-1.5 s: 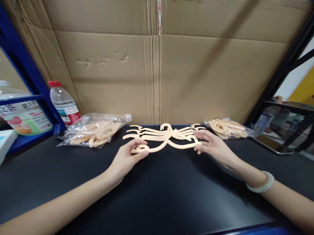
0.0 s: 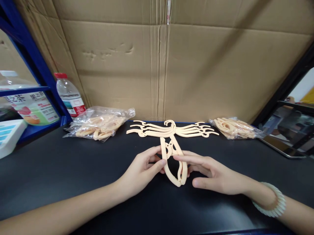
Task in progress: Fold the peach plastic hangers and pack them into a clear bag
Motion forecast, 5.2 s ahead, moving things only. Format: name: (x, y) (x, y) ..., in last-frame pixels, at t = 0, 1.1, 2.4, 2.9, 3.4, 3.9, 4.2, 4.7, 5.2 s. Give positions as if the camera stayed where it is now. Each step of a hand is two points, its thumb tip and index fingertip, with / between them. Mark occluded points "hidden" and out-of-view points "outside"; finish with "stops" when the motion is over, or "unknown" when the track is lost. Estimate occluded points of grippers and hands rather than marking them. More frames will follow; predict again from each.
peach folding plastic hanger: (174, 161) (168, 159) (165, 155) stops
peach folding plastic hanger: (173, 133) (173, 133) (173, 133) (173, 133) (174, 133) (174, 131) (176, 131) (181, 120) (168, 134)
left hand: (169, 161)/(174, 151) (162, 167)/(166, 159) (159, 166)/(161, 153) (157, 161)/(160, 153) (155, 161)/(159, 153) (154, 159)/(159, 154) (154, 156)/(156, 151) (146, 144)/(144, 133) (155, 149)/(155, 144)
right hand: (193, 185)/(175, 158) (189, 171)/(177, 152) (192, 165)/(181, 149) (202, 140)/(196, 133) (199, 141)/(194, 135) (200, 139)/(194, 136) (199, 138)/(199, 140) (204, 133)/(204, 132) (200, 142)/(195, 141)

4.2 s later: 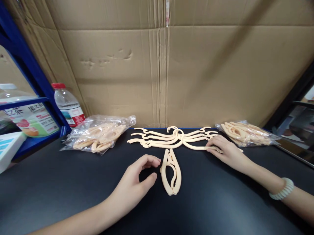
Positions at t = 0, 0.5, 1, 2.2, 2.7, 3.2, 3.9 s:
peach folding plastic hanger: (182, 142) (187, 130) (173, 149) (187, 195) (179, 195) (184, 182) (186, 182)
left hand: (157, 174)/(160, 167) (148, 158)/(146, 145) (158, 166)/(159, 158) (163, 166)/(160, 162) (171, 177)/(168, 168) (171, 185)/(176, 175) (175, 195)/(181, 173)
right hand: (208, 148)/(208, 150) (213, 143)/(214, 141) (210, 155)/(205, 153) (211, 157)/(208, 145) (206, 203)/(187, 185) (210, 211)/(189, 174) (213, 213)/(189, 178)

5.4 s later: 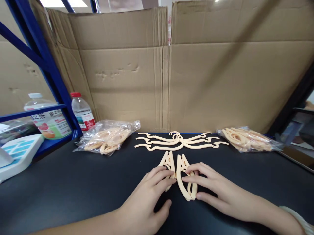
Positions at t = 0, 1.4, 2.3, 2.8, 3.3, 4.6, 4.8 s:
peach folding plastic hanger: (182, 145) (182, 145) (183, 146) (187, 137) (186, 137) (176, 143) (178, 147)
left hand: (166, 202)/(181, 183) (156, 167)/(162, 163) (153, 162)/(156, 163) (154, 162)/(157, 160) (150, 157)/(145, 141) (155, 157)/(158, 156) (155, 156)/(157, 157)
right hand: (197, 194)/(181, 180) (203, 158)/(197, 155) (208, 151)/(203, 149) (209, 148)/(208, 149) (209, 152)/(204, 149) (212, 152)/(207, 141) (210, 151)/(206, 145)

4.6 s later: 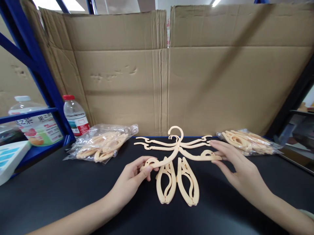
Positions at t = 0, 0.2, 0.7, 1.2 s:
peach folding plastic hanger: (178, 149) (181, 153) (189, 184) (187, 196)
left hand: (156, 165)/(159, 164) (156, 164)/(158, 164) (165, 169)/(162, 177) (174, 182)/(171, 179)
right hand: (217, 158)/(210, 146) (214, 157)/(209, 150) (215, 155)/(212, 152) (196, 187)/(188, 164)

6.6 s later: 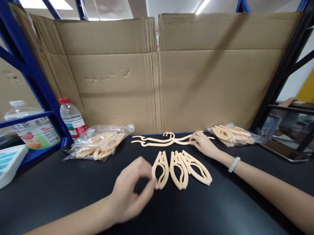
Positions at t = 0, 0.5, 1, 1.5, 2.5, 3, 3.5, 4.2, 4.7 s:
peach folding plastic hanger: (173, 141) (180, 135) (174, 142) (173, 143) (170, 140) (176, 176) (174, 174) (179, 176) (211, 159)
right hand: (192, 141)/(190, 143) (198, 144)/(198, 143) (196, 150)/(192, 148) (202, 144)/(201, 142) (201, 143)/(197, 136) (190, 156)/(192, 151) (185, 187)/(171, 169) (191, 186)/(175, 171) (206, 157)/(200, 147)

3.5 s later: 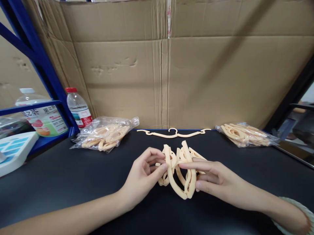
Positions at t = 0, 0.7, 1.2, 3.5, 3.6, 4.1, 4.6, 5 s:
peach folding plastic hanger: (182, 171) (187, 173) (221, 158) (204, 152) stops
peach folding plastic hanger: (175, 135) (175, 135) (175, 135) (175, 135) (175, 135) (175, 135) (188, 117) (188, 126)
left hand: (169, 165)/(166, 159) (174, 178)/(180, 167) (170, 173)/(174, 166) (170, 182)/(179, 159) (169, 180)/(178, 160) (167, 178)/(176, 166) (161, 169)/(170, 163) (147, 147)/(146, 138)
right hand: (194, 187)/(178, 166) (202, 186)/(183, 169) (216, 156)/(208, 144) (164, 232)/(145, 225) (182, 152)/(179, 156) (197, 132)/(195, 134) (214, 128)/(214, 129) (218, 141)/(212, 139)

